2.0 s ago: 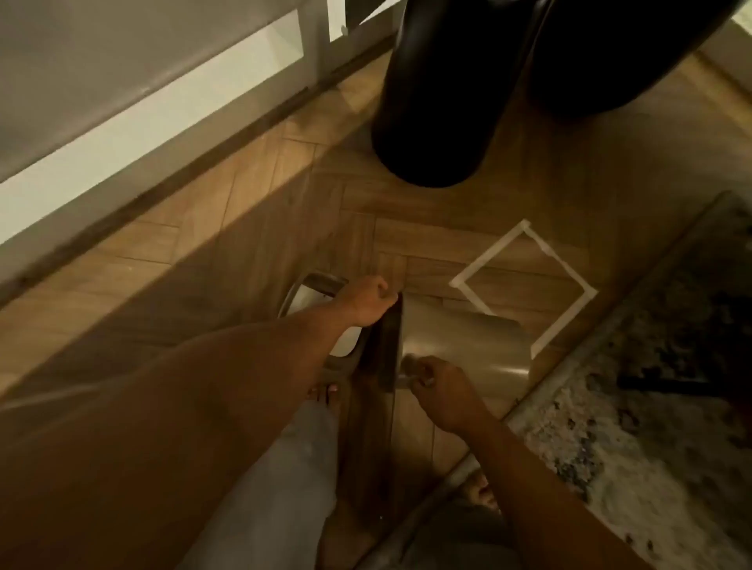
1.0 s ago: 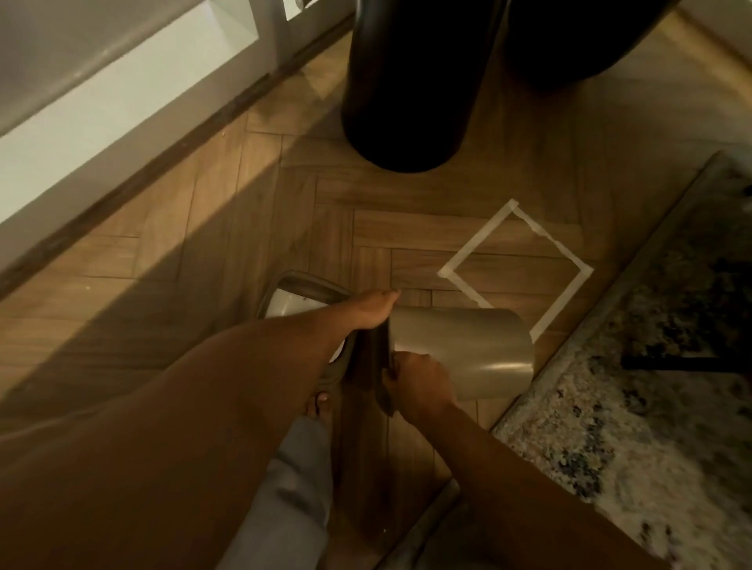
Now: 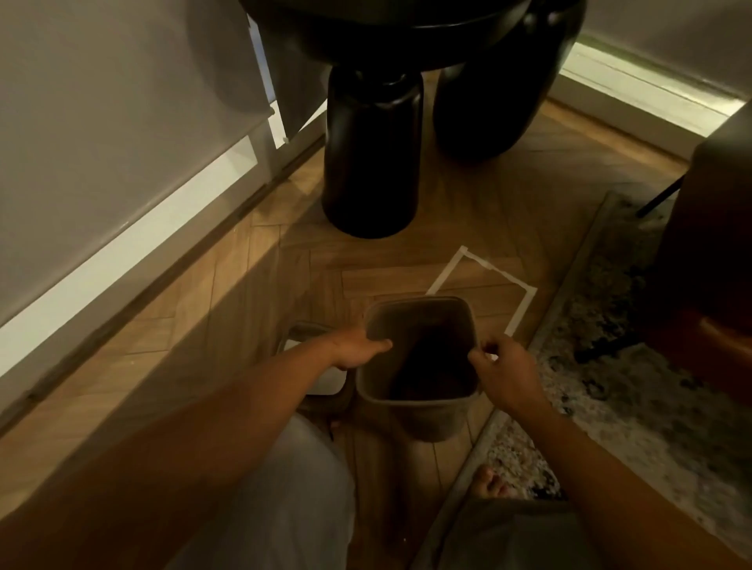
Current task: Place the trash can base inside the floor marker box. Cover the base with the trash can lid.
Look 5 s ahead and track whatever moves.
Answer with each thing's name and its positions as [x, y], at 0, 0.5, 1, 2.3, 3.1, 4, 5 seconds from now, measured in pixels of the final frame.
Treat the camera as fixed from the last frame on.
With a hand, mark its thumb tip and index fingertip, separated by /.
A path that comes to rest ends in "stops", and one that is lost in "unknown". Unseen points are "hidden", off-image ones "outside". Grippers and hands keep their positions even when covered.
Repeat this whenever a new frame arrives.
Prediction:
beige plastic trash can base: [419, 362] [431, 343] [439, 356] [451, 382] stops
beige trash can lid with white swing flap: [315, 368] [315, 368] [315, 368] [315, 368] [317, 369] [306, 369] [404, 324]
left hand: [393, 340]/[384, 333] [421, 346]/[404, 302] [402, 389]/[406, 309] [375, 350]/[364, 323] [275, 377]/[270, 369] [292, 342]/[280, 352] [355, 283]/[357, 300]
right hand: [471, 349]/[474, 353] [468, 352]/[472, 330] [448, 406]/[467, 347] [430, 351]/[443, 344] [313, 372]/[320, 362] [310, 380]/[310, 376] [449, 297]/[435, 301]

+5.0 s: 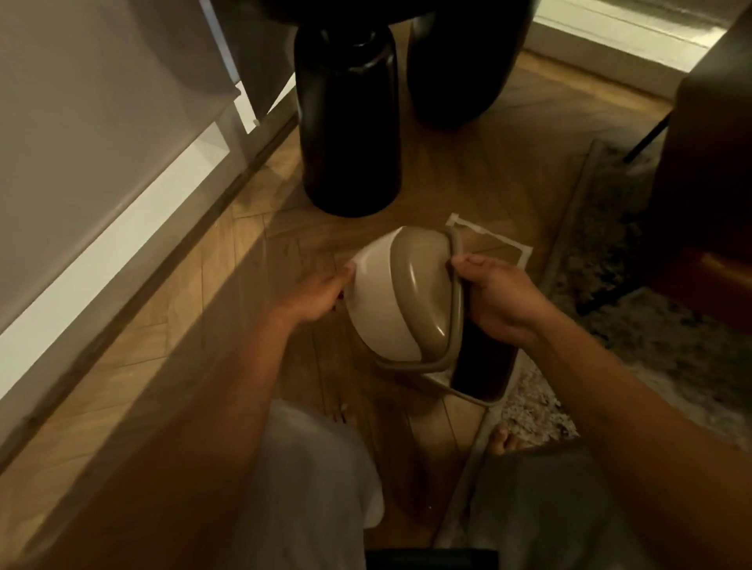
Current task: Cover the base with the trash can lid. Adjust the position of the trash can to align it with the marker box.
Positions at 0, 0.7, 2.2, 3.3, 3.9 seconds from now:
beige trash can lid with white swing flap: [405, 299] [470, 288] [480, 335] stops
left hand: [352, 260]/[355, 278] [424, 267]/[424, 265] [440, 326]/[436, 292] [458, 317]/[456, 273] [464, 330]/[456, 276]
right hand: [453, 262]/[439, 267] [525, 282]/[529, 276] [517, 332]/[512, 349] [500, 331]/[511, 300] [495, 349]/[533, 295]

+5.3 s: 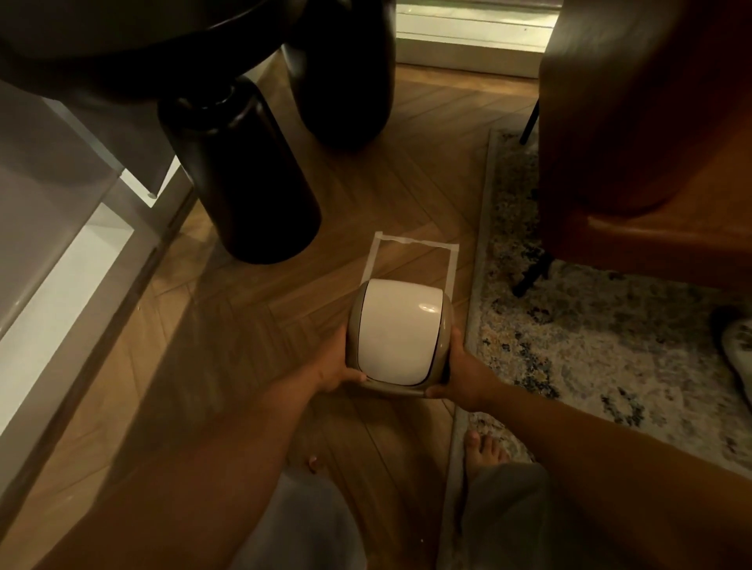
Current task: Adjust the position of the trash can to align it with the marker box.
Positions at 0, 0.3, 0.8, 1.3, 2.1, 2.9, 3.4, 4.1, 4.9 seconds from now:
beige plastic trash can base: [397, 370] [401, 356] [402, 340] [405, 326] [413, 289] [412, 252] stops
beige trash can lid with white swing flap: [399, 333] [403, 318] [404, 306] [407, 290] [416, 252] [417, 203] [417, 196] stops
left hand: [369, 380]/[350, 316] [375, 363]/[356, 308] [381, 351]/[360, 297] [384, 335]/[364, 290] [389, 290]/[371, 258] [392, 237]/[378, 211] [392, 230]/[378, 203] [403, 230]/[385, 197] [389, 227]/[380, 198]
right hand: [423, 398]/[450, 316] [427, 379]/[452, 302] [421, 359]/[448, 290] [427, 342]/[451, 283] [434, 302]/[455, 257] [433, 246]/[456, 206] [433, 239]/[456, 200] [450, 236]/[465, 205] [439, 242]/[457, 212]

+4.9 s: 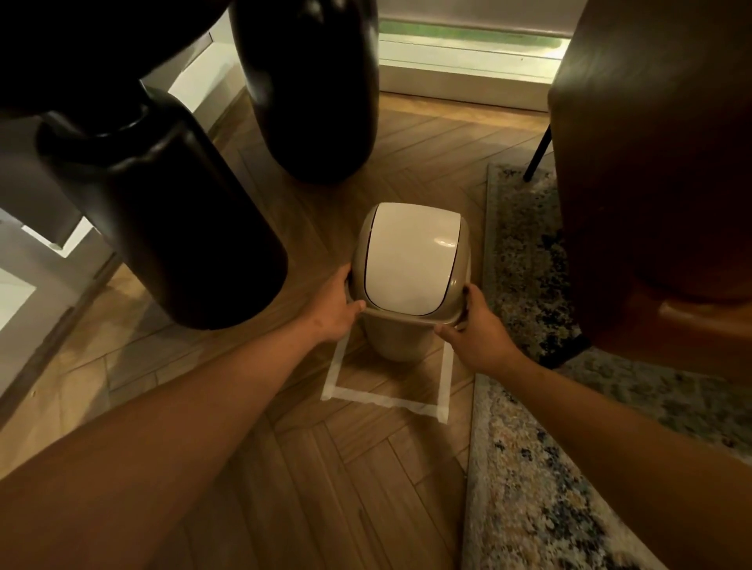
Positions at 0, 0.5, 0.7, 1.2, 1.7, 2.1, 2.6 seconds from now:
left hand: [365, 301]/[353, 259] [372, 308]/[354, 267] [368, 306]/[353, 268] [373, 310]/[352, 268] [376, 315]/[356, 264] stops
right hand: [435, 324]/[459, 281] [436, 319]/[466, 266] [433, 320]/[459, 273] [439, 320]/[459, 272] [431, 317]/[475, 257] stops

